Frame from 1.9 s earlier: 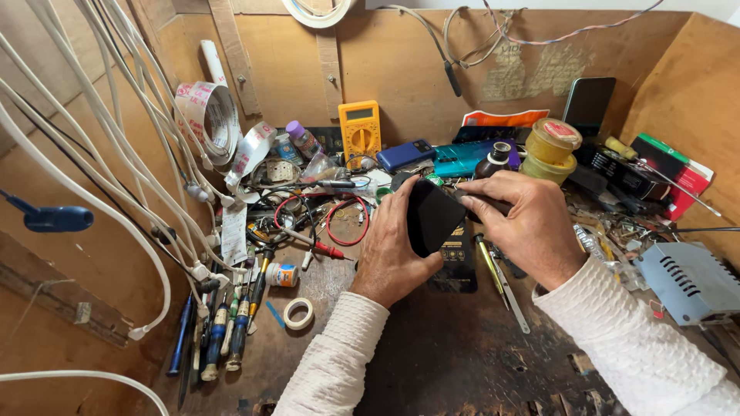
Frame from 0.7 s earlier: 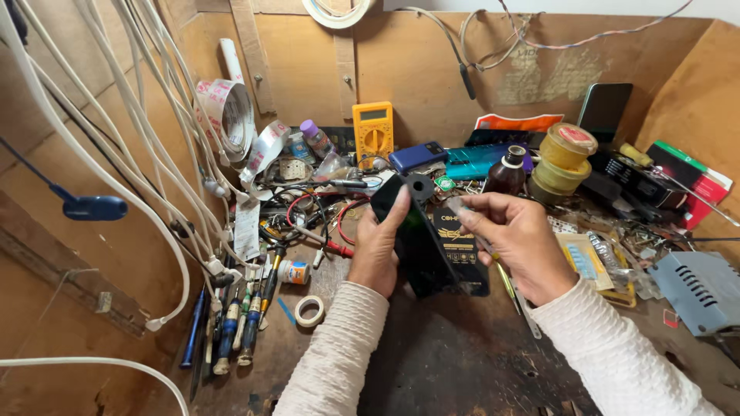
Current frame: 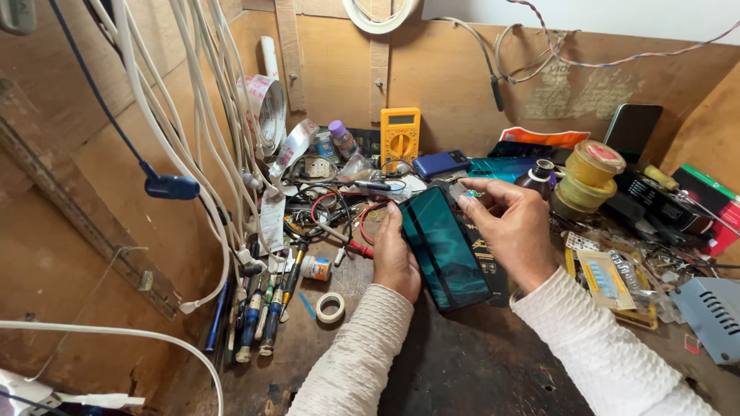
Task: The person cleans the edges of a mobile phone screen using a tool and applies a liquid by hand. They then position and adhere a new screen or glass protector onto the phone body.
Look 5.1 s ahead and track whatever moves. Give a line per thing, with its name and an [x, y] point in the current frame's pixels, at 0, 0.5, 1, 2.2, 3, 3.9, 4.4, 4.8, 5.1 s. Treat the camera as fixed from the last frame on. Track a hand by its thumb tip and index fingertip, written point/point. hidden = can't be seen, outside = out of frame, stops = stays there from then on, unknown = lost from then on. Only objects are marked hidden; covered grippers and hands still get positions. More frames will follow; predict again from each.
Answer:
thin metal blade tool: [465, 194] [489, 203] [491, 319] [525, 235] [497, 253] [524, 316] [522, 316] [533, 316] [545, 288]
left hand: [389, 207]/[408, 198] [418, 207]/[425, 205] [398, 205]/[424, 198] [404, 204]/[432, 199] [406, 207]/[428, 203] [398, 209]/[419, 206] stops
right hand: [461, 198]/[463, 180] [476, 199]/[479, 199] [492, 323]/[460, 289] [514, 227]/[507, 205] [481, 249]/[472, 219] [494, 304]/[480, 298] [494, 305]/[479, 295] [505, 303]/[486, 289] [526, 270]/[508, 264]

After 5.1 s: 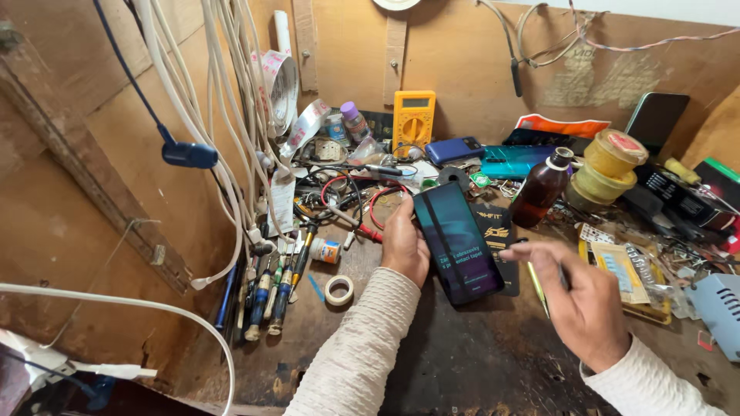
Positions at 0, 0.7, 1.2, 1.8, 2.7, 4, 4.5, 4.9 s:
thin metal blade tool: [560, 277] [493, 210] [447, 180] [443, 180] [447, 181] [442, 189] [443, 189] [454, 198]
left hand: [405, 195]/[424, 192] [413, 183]/[427, 186] [409, 180]/[420, 183] [407, 180]/[417, 180] [406, 182]/[415, 183] [404, 187]/[413, 191] stops
right hand: [541, 259]/[521, 253] [494, 215]/[489, 207] [447, 183]/[447, 169] [437, 178]/[441, 166] [435, 180]/[438, 168] [438, 192]/[436, 188] [439, 193]/[439, 182] [439, 198]/[442, 183]

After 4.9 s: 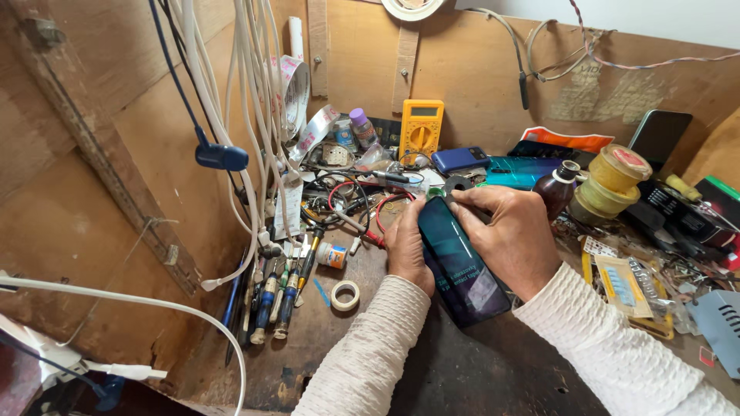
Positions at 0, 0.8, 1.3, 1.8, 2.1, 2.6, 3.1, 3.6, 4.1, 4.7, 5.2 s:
black smartphone: [461, 261] [460, 261] [462, 261] [470, 263] [472, 265] [473, 268] [476, 268] [477, 266] [477, 266] [480, 266] [483, 265]
thin metal blade tool: [469, 208] [455, 204] [454, 204] [461, 207] [463, 209] [463, 210] [467, 208] [469, 210] stops
left hand: [418, 198]/[427, 198] [425, 186]/[445, 201] [419, 185]/[443, 192] [438, 195]/[447, 192] [443, 197]/[452, 196] [442, 201]/[447, 198] stops
right hand: [455, 207]/[458, 193] [453, 207]/[451, 201] [454, 207]/[456, 198] [464, 210]/[459, 202] [463, 212]/[460, 205] [462, 213]/[459, 205] [467, 208]/[461, 207] [466, 212]/[465, 198] [468, 209]/[470, 195] [476, 211]/[471, 205] [481, 211]/[472, 200]

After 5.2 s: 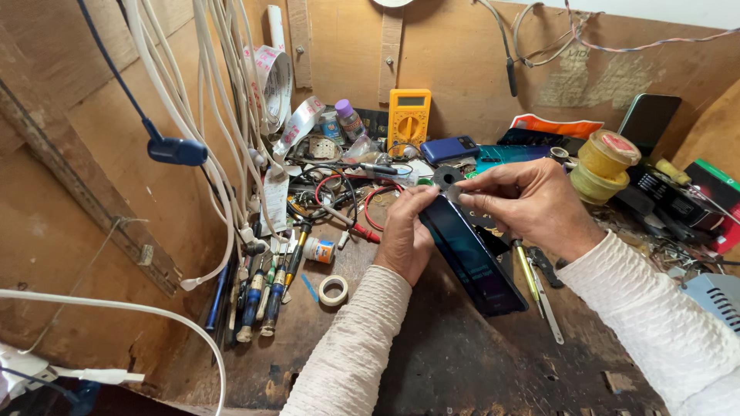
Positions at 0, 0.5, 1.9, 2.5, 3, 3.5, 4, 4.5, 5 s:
black smartphone: [472, 254] [473, 253] [473, 240] [480, 234] [485, 238] [481, 235] [469, 233] [462, 233] [472, 249]
thin metal blade tool: [459, 194] [462, 196] [500, 213] [514, 213] [514, 216] [502, 209] [476, 198] [458, 189] [457, 194]
left hand: [428, 191]/[431, 188] [429, 189]/[431, 185] [439, 180]/[440, 178] [438, 188]/[444, 179] [453, 194]/[459, 184] [444, 190]/[451, 181] [423, 180]/[428, 176] [410, 184]/[417, 180] [431, 189]/[426, 196]
right hand: [467, 199]/[458, 188] [468, 201]/[459, 190] [467, 226]/[479, 213] [480, 222]/[490, 208] [479, 225]/[492, 209] [469, 219]/[486, 209] [452, 208]/[473, 202] [438, 206]/[457, 207] [446, 211]/[460, 199]

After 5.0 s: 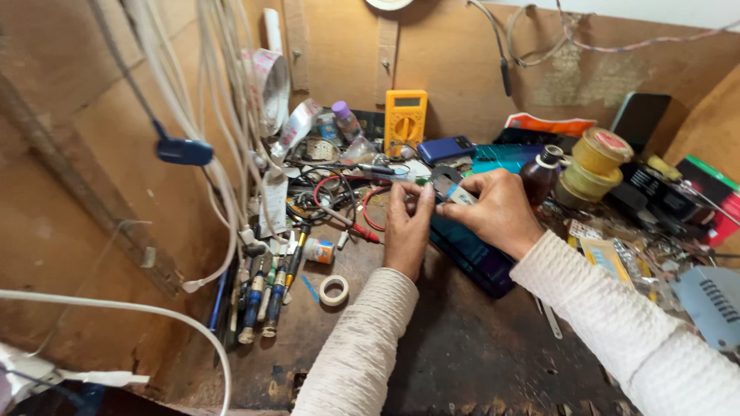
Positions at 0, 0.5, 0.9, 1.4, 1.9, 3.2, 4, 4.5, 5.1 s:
black smartphone: [471, 247] [475, 253] [475, 251] [477, 248] [476, 248] [496, 260] [460, 225] stops
thin metal blade tool: [456, 193] [467, 194] [483, 195] [465, 201] [464, 201] [516, 227] [490, 177] [449, 162] [449, 163]
left hand: [429, 189]/[425, 195] [434, 192]/[429, 198] [433, 193]/[429, 197] [434, 193]/[430, 199] [434, 193]/[429, 199] [443, 203]/[438, 212] [414, 175]/[428, 173] [414, 173]/[420, 169] [415, 173]/[421, 172]
right hand: [444, 210]/[458, 198] [446, 209]/[470, 207] [486, 201]/[478, 202] [466, 206]/[465, 191] [463, 206]/[463, 189] [499, 248]/[517, 243] [485, 176]/[488, 202] [451, 166]/[449, 151] [447, 166]/[446, 151]

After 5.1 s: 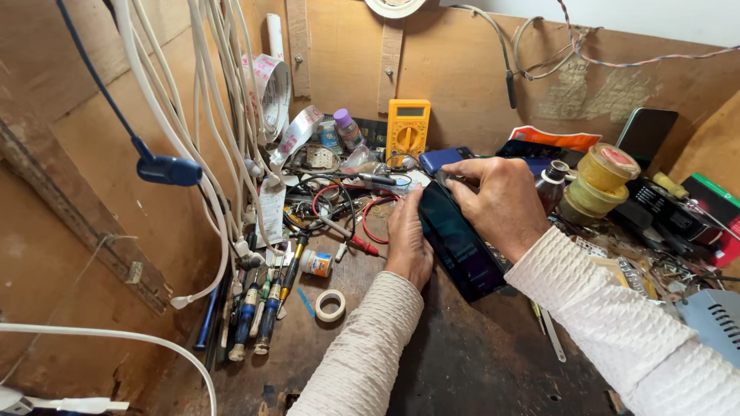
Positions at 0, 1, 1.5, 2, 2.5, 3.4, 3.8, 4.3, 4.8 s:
black smartphone: [459, 240] [461, 247] [464, 250] [466, 250] [468, 250] [474, 250] stops
thin metal blade tool: [452, 179] [449, 190] [448, 194] [458, 186] [460, 195] [471, 190] [487, 210] [471, 200] [469, 203]
left hand: [416, 186]/[423, 185] [420, 177]/[438, 179] [429, 185]/[439, 184] [429, 187]/[438, 186] [432, 189]/[439, 190] stops
right hand: [450, 182]/[449, 166] [453, 197]/[452, 182] [452, 199]/[450, 186] [462, 190]/[458, 180] [454, 196]/[453, 181] [472, 192]/[474, 178] [492, 214]/[487, 201] [467, 209]/[467, 189] [464, 210]/[464, 194]

